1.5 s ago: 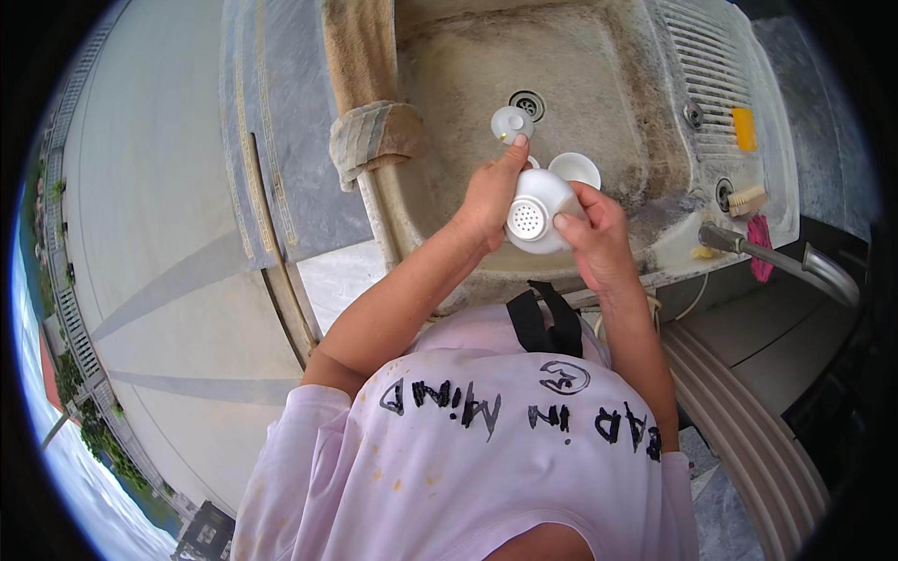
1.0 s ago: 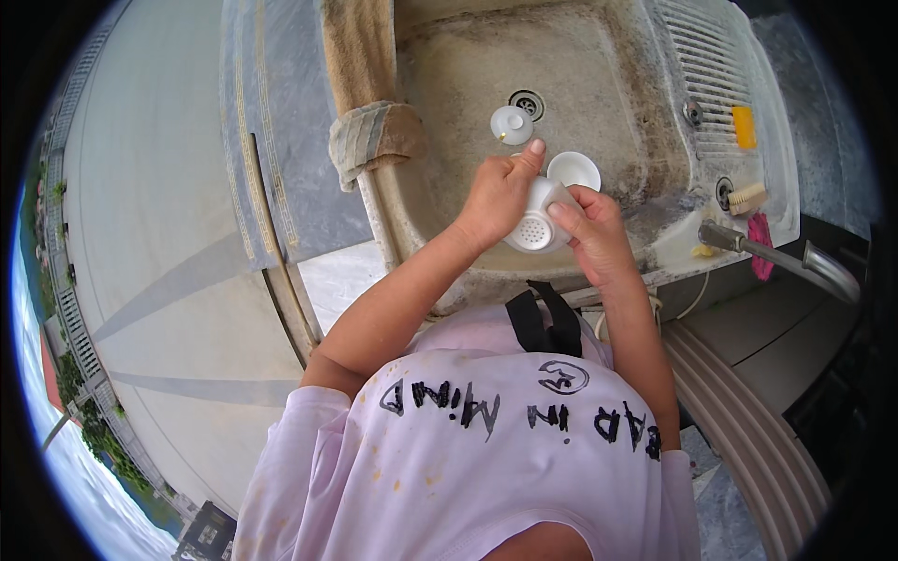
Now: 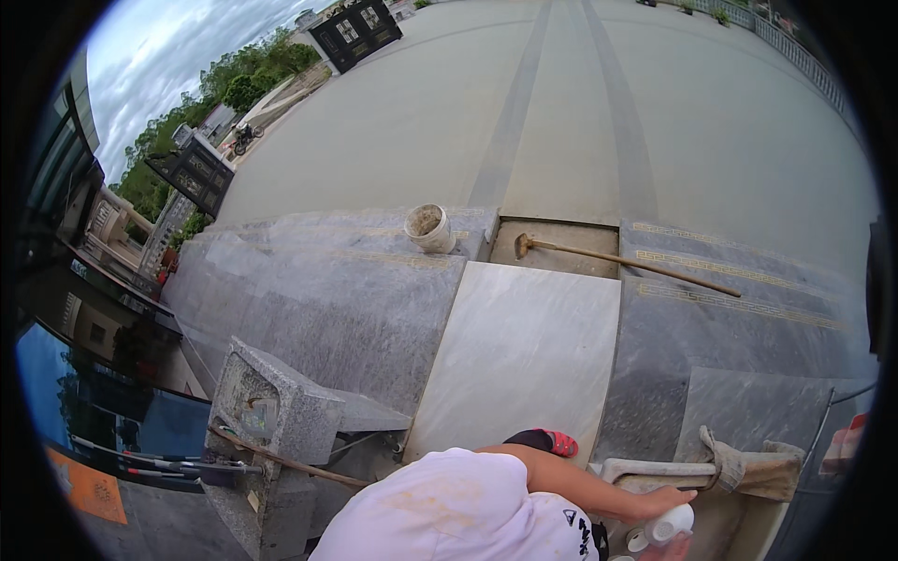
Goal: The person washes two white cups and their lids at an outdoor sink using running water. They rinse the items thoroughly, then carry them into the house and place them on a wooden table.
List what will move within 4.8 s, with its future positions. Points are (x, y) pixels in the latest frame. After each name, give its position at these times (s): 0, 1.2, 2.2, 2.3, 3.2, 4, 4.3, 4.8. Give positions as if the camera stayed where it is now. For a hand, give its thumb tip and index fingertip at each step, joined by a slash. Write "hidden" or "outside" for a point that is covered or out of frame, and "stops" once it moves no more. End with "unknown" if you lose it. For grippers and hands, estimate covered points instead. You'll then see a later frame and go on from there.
white ceramic tea strainer: (671, 523) (679, 511) (678, 554) (677, 557) (679, 464) (672, 457) (678, 497) (672, 550)
left hand: (696, 492)/(679, 518) (697, 467)/(688, 491) (706, 527)/(687, 540) (705, 532)/(684, 543) (688, 426)/(681, 448) (680, 421)/(675, 442) (705, 460)/(689, 480) (705, 526)/(681, 540)

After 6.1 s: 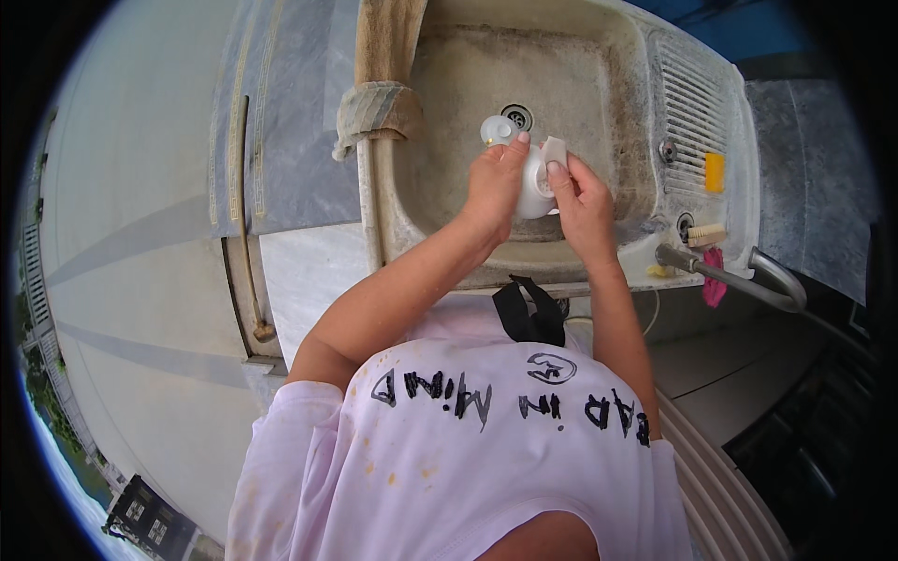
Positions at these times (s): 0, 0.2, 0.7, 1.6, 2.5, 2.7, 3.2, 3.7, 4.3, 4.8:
white ceramic tea strainer: (533, 184) (531, 179) (555, 190) (556, 180) (551, 187) (549, 192) (547, 199) (543, 207) (539, 177) (535, 196)
small off-white sponge: (554, 151) (581, 179) (564, 191) (566, 190) (573, 189) (555, 199) (559, 202) (553, 201) (597, 207) (577, 207)
left hand: (516, 132)/(531, 154) (515, 135)/(526, 154) (541, 146)/(549, 165) (553, 147)/(553, 171) (530, 147)/(549, 159) (533, 149)/(550, 162) (537, 153)/(549, 168) (545, 155)/(545, 175) (528, 130)/(536, 147) (526, 155)/(535, 166)
right hand: (549, 170)/(549, 156) (573, 189)/(563, 173) (577, 207)/(584, 197) (572, 186)/(580, 173) (574, 189)/(581, 177) (564, 196)/(571, 185) (572, 202)/(576, 192) (563, 193)/(569, 189) (602, 208)/(610, 202) (654, 237)/(677, 224)

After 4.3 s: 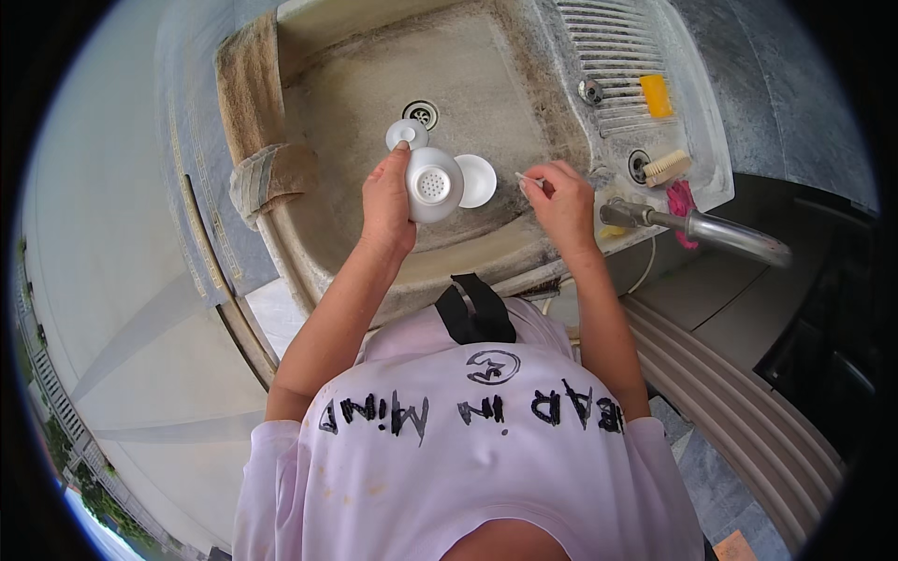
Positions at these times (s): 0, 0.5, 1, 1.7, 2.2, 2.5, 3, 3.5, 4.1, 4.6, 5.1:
white ceramic tea strainer: (432, 185) (445, 201) (507, 210) (485, 200) (504, 194) (497, 184) (509, 190) (495, 182) (513, 148) (501, 148) (474, 111)
small white cup-shaped strainer stand: (413, 180) (413, 180) (413, 180) (413, 180) (413, 180) (413, 180) (413, 180) (413, 180) (413, 180) (417, 181) (450, 160)
small off-white sponge: (529, 180) (508, 187) (508, 187) (508, 187) (508, 187) (508, 187) (508, 187) (508, 187) (508, 187) (498, 170) (488, 155)
left hand: (401, 142)/(421, 153) (418, 164)/(435, 169) (481, 170)/(487, 179) (454, 171)/(468, 174) (487, 153)/(507, 170) (484, 149)/(517, 162) (491, 157)/(516, 168) (497, 176)/(495, 189) (431, 168)/(419, 161) (415, 201)/(414, 165) (458, 183)/(445, 145)
right hand: (521, 187)/(529, 177) (588, 201)/(610, 179) (592, 169)/(600, 166) (488, 192)/(491, 169) (498, 198)/(509, 160) (518, 201)/(528, 168) (526, 173)/(526, 159) (516, 189)/(504, 157) (534, 152)/(520, 133) (521, 156)/(507, 139) (515, 181)/(502, 176)

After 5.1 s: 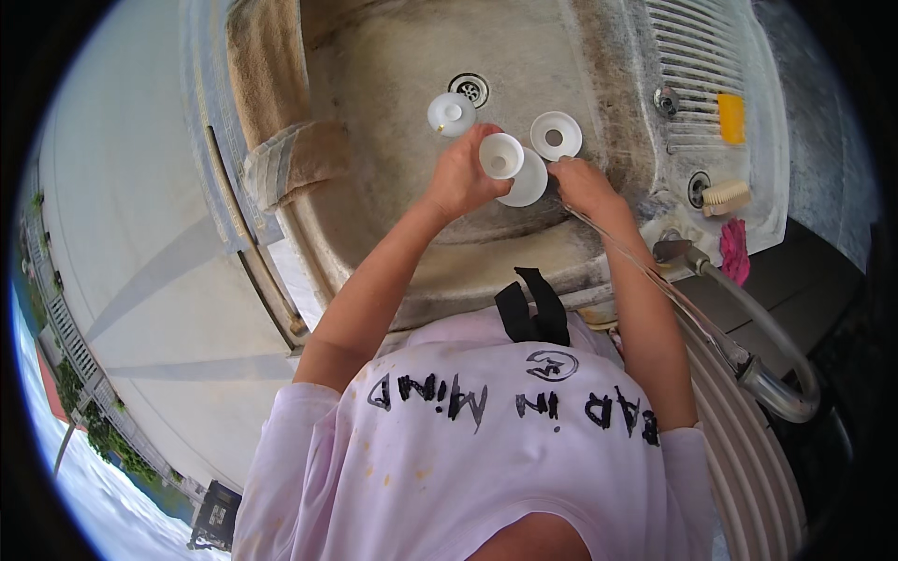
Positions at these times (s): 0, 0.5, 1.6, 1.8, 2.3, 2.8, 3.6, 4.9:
small white cup-shaped strainer stand: (501, 156) (478, 175) (540, 203) (554, 196) (547, 188) (551, 178) (550, 189) (550, 207)
small off-white sponge: (541, 145) (533, 129) (535, 174) (535, 185) (527, 177) (521, 166) (530, 170) (530, 189)
left hand: (506, 181)/(496, 135) (487, 198)/(475, 153) (531, 222)/(545, 181) (542, 215)/(560, 173) (537, 210)/(558, 162) (534, 212)/(561, 151) (531, 217)/(565, 167) (534, 231)/(561, 179)
right hand: (566, 178)/(552, 170) (540, 146)/(528, 131) (546, 227)/(533, 201) (547, 219)/(544, 196) (539, 207)/(534, 178) (537, 205)/(537, 172) (549, 217)/(537, 193) (537, 222)/(528, 198)

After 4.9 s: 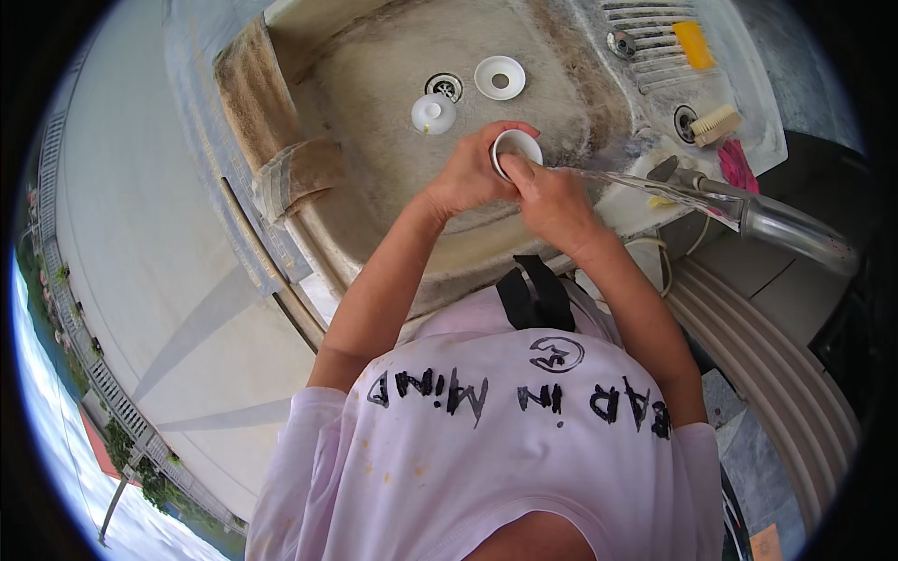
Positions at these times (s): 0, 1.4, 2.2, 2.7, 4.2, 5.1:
small white cup-shaped strainer stand: (516, 154) (495, 166) (508, 178) (475, 176) (497, 192) (456, 205)
small off-white sponge: (511, 156) (510, 152) (502, 152) (549, 170) (572, 132) (497, 141)
metal faucet handle: (664, 171) (664, 171) (664, 171) (664, 171) (645, 172) (666, 182)
left hand: (520, 191)/(534, 136) (472, 142)/(503, 151) (488, 155)/(513, 162) (464, 142)/(485, 165) (521, 187)/(499, 176) (473, 192)/(456, 187)
right hand: (523, 183)/(508, 162) (504, 164)/(504, 145) (498, 170)/(493, 151) (561, 170)/(549, 157) (601, 178)/(599, 169) (499, 157)/(496, 155)

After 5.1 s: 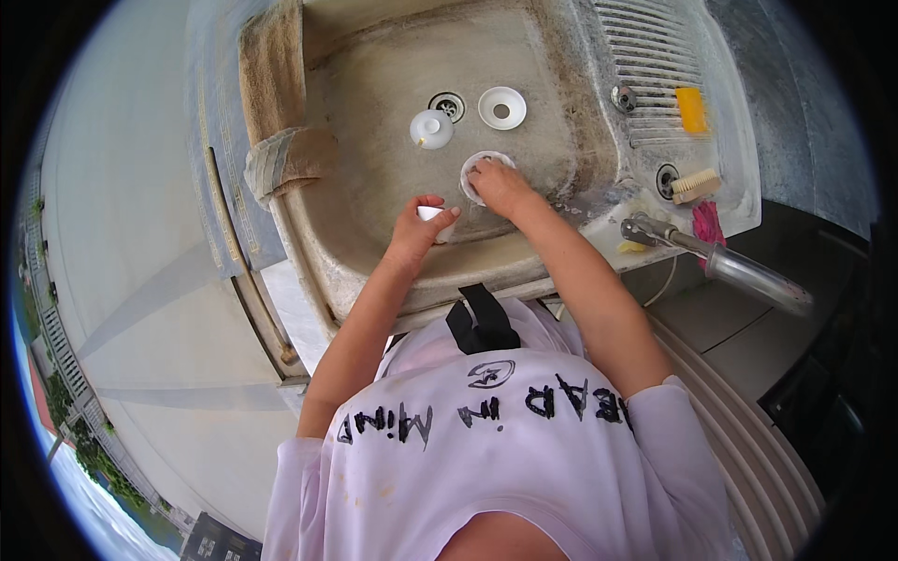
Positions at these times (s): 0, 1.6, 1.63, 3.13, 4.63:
white ceramic bowl-shaped cup: (485, 177) (485, 177) (485, 177) (471, 141) (463, 179)
small off-white sponge: (484, 167) (682, 241) (678, 238) hidden hidden
left hand: (454, 210)/(438, 203) (458, 212)/(445, 205) (458, 212)/(444, 205) (439, 196)/(425, 199) (435, 195)/(425, 195)
right hand: (483, 182)/(480, 180) (681, 243)/(698, 227) (679, 243)/(698, 225) (470, 134)/(455, 142) (441, 128)/(437, 115)

